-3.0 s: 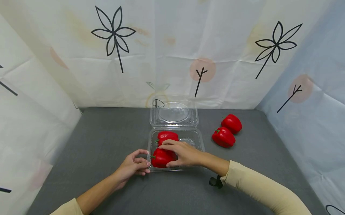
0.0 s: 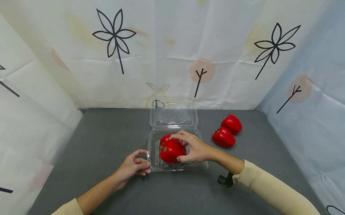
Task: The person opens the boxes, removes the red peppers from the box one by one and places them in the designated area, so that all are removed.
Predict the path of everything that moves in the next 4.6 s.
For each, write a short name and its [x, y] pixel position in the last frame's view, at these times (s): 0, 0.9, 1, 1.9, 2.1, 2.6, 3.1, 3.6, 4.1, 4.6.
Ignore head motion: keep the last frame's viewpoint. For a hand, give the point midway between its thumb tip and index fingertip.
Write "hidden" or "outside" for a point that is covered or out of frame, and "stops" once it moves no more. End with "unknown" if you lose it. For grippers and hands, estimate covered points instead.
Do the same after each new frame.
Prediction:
red bell pepper: [173, 151] [213, 137] [217, 137] [247, 134] [250, 135] [252, 140] stops
right hand: [172, 149] [211, 136] [215, 135] [247, 131] [252, 132] [253, 137] [256, 138] [256, 138] [249, 126] [209, 131]

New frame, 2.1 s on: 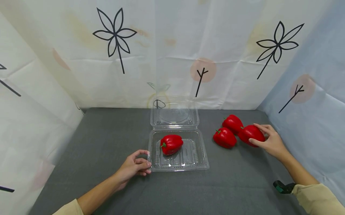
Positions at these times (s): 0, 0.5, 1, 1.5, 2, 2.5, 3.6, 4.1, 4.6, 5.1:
red bell pepper: [251, 136] [253, 140] stops
red bell pepper: [172, 145] [172, 145] [172, 145] [172, 145] [172, 145] [172, 145] [172, 145] [170, 148] [169, 148] [173, 153]
right hand: [253, 132] [255, 137] [258, 138] [258, 138] [251, 126] [210, 131] [174, 149] [170, 146] [168, 145] [173, 149]

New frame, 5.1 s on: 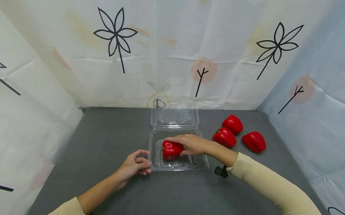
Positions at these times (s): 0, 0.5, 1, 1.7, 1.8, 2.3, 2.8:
red bell pepper: [173, 150] [182, 149] [199, 142] [228, 142] [231, 144] [239, 153] [241, 155]
right hand: [172, 148] [182, 148] [200, 142] [231, 144] [234, 145] [242, 154] [245, 157]

